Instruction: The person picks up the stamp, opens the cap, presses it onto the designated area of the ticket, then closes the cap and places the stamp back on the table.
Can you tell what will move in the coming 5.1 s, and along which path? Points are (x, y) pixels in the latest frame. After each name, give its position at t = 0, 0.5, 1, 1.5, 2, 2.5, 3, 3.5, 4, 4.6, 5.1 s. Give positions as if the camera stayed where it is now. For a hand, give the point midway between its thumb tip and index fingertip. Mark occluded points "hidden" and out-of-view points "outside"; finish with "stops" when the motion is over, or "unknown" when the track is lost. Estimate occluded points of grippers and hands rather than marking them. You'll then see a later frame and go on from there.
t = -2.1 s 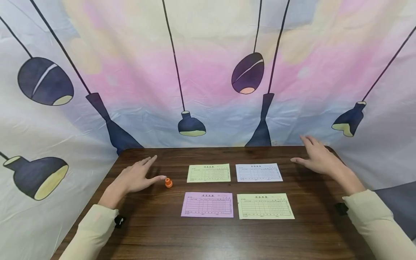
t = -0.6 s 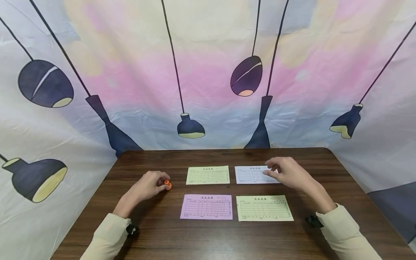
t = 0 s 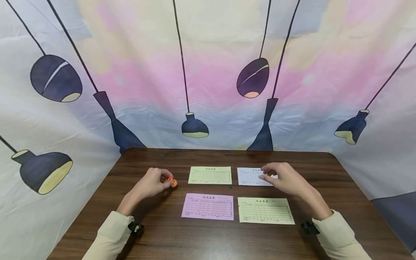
small orange stamp: (171, 181) (178, 178) (188, 178) (198, 178) (207, 179) (208, 177) (208, 176) (208, 176) (208, 178) (199, 176) (179, 170)
round orange and white stamp cap: (174, 183) (182, 179) (193, 179) (202, 179) (212, 180) (213, 177) (214, 176) (213, 177) (214, 179) (214, 177) (208, 178)
left hand: (167, 182) (173, 179) (184, 179) (193, 180) (203, 180) (205, 179) (205, 177) (205, 178) (205, 180) (195, 177) (174, 170)
right hand: (256, 176) (245, 173) (230, 174) (218, 179) (210, 177) (207, 178) (206, 178) (206, 178) (207, 180) (206, 180) (199, 182)

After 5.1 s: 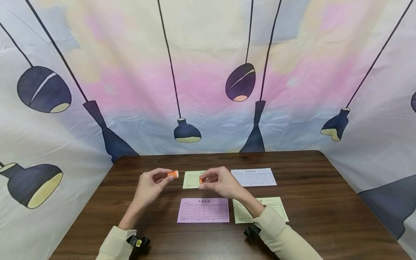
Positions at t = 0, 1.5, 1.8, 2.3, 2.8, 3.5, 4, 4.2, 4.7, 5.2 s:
small orange stamp: (173, 175) (150, 176) (149, 176) (149, 176) (146, 176) (143, 176) (143, 177) (144, 177) (144, 177) (148, 175)
round orange and white stamp cap: (202, 181) (174, 190) (171, 193) stops
left hand: (168, 175) (144, 176) (143, 176) (142, 177) (140, 176) (137, 177) (137, 177) (137, 177) (138, 177) (142, 175)
right hand: (193, 185) (167, 193) (163, 196) (159, 199) (161, 198) (161, 197) (163, 194) (164, 194) (171, 188) (184, 183)

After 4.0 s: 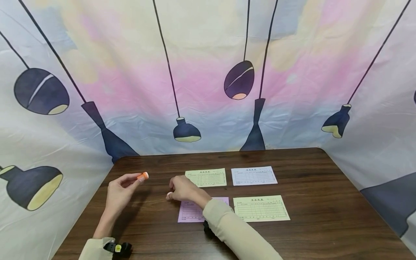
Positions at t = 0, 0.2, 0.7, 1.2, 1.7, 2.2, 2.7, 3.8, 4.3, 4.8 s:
small orange stamp: (143, 177) (143, 177) (144, 177) (148, 175) (156, 175) (163, 172) (170, 172) (184, 172) (198, 171) (207, 171)
left hand: (137, 177) (137, 178) (138, 177) (141, 175) (150, 175) (157, 172) (165, 172) (181, 173) (194, 172) (205, 172)
right hand: (163, 194) (164, 194) (170, 188) (183, 183) (196, 178) (210, 173) (215, 177) stops

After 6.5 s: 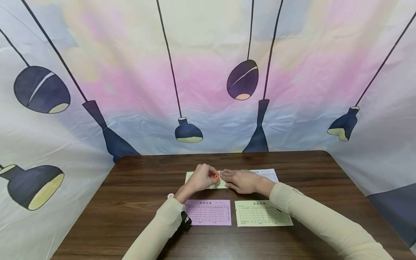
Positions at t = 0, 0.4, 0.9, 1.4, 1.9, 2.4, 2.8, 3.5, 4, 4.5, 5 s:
small orange stamp: (216, 177) (216, 178) (216, 178) (216, 178) (216, 178) (216, 178) (216, 177) (211, 175) (204, 171) (197, 175) (196, 177)
left hand: (214, 179) (213, 181) (212, 183) (213, 181) (212, 181) (212, 181) (212, 182) (210, 178) (202, 175) (196, 177) (195, 180)

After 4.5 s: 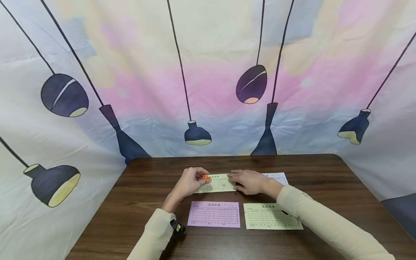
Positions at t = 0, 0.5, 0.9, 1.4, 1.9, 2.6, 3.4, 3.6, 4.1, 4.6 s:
small orange stamp: (206, 177) (205, 178) (205, 178) (207, 179) (208, 179) (211, 180) (212, 182) (213, 182) (221, 181) (233, 176)
left hand: (205, 179) (204, 181) (204, 180) (205, 181) (207, 182) (209, 181) (210, 185) (212, 184) (220, 182) (233, 178)
right hand: (226, 185) (226, 186) (226, 183) (234, 180) (248, 180) (272, 180) (278, 179) stops

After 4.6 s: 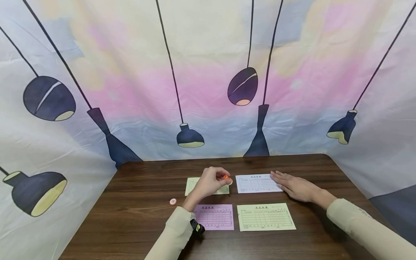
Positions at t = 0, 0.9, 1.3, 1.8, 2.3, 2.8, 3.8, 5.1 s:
small orange stamp: (226, 178) (250, 172) (261, 172) (270, 176) (273, 179) (273, 181) stops
left hand: (226, 180) (250, 173) (260, 174) (269, 178) (273, 182) (273, 184) stops

